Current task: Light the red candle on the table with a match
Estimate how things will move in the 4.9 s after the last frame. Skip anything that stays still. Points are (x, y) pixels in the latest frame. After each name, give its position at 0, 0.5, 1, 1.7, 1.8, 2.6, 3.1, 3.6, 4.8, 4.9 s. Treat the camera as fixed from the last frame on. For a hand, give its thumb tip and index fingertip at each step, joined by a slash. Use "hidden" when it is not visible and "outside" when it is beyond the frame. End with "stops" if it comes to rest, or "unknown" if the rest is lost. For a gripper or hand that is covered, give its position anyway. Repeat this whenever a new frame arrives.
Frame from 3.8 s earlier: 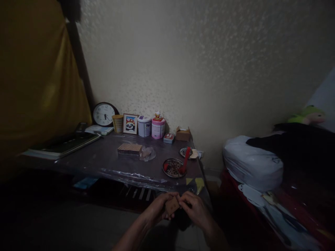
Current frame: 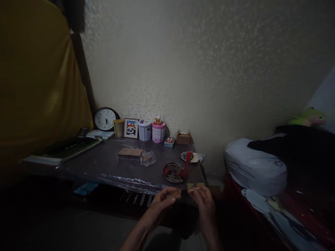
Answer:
small brown matchbox: (178, 194) (177, 193) (177, 192) (178, 189) (178, 188) (168, 186) (162, 191) (165, 187) stops
wooden matchstick: hidden (183, 192) (182, 191) (184, 187) (186, 186) (196, 175) (197, 166) (197, 157) (195, 151) (195, 151)
left hand: (175, 198)/(176, 191) (173, 195)/(174, 189) (173, 194)/(173, 189) (173, 191)/(174, 189) (173, 190)/(174, 188) (165, 187)/(166, 186) (160, 188)/(163, 187) stops

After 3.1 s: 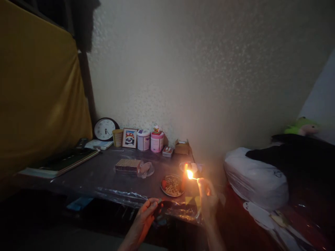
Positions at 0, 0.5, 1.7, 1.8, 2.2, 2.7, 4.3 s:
wooden matchstick: (194, 178) (194, 168) (192, 163) (192, 163) (192, 162) (191, 161) (248, 161)
right hand: (201, 181)/(199, 182) (200, 171)/(199, 171) (196, 165)/(195, 165) (196, 165)/(195, 165) (196, 164)/(195, 165) (195, 164)/(195, 165) (243, 165)/(236, 173)

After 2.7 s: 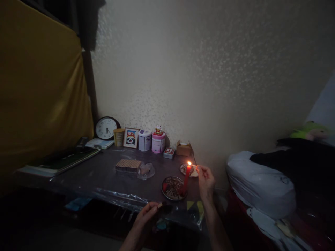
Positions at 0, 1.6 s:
wooden matchstick: (193, 165) (256, 167)
right hand: (198, 167)/(198, 168) (250, 171)/(242, 179)

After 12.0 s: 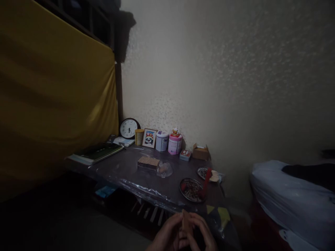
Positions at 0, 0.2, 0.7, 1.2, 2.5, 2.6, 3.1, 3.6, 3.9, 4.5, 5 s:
small brown matchbox: (185, 221) (185, 221) (188, 222) (188, 221) (190, 222) (189, 223) (190, 233) (189, 233) (186, 234) (186, 245) (185, 248)
left hand: (182, 214)/(189, 218) (182, 215)/(187, 218) (183, 216)/(187, 214) (184, 218)/(190, 213) (185, 219)/(188, 211) (184, 217)/(188, 210) (187, 222)/(194, 219) (185, 224)/(194, 220) (185, 228)/(191, 221) (186, 239)/(193, 231) (187, 241)/(193, 239)
right hand: (189, 230)/(188, 222) (189, 231)/(188, 221) (190, 232)/(187, 221) (192, 230)/(187, 218) (193, 227)/(189, 215) (194, 229)/(190, 215) (198, 224)/(197, 230) (199, 222)/(198, 229) (195, 225)/(196, 231) (193, 237)/(191, 244) (193, 241)/(191, 248)

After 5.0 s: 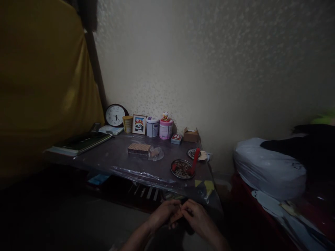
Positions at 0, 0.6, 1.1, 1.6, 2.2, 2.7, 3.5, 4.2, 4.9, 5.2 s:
small brown matchbox: (176, 215) (177, 217) (177, 217) (178, 214) (178, 214) (178, 203) (178, 201) (180, 201) stops
left hand: (178, 210)/(183, 207) (180, 211)/(185, 210) (180, 212)/(184, 208) (178, 210)/(186, 203) (182, 211)/(187, 208) (176, 203)/(181, 193) stops
right hand: (183, 209)/(181, 214) (184, 214)/(182, 218) (185, 213)/(183, 219) (186, 210)/(184, 215) (186, 211)/(186, 215) (190, 198)/(190, 198) (182, 200)/(183, 203) (185, 200)/(186, 201) (186, 199)/(187, 201) (187, 198)/(188, 200)

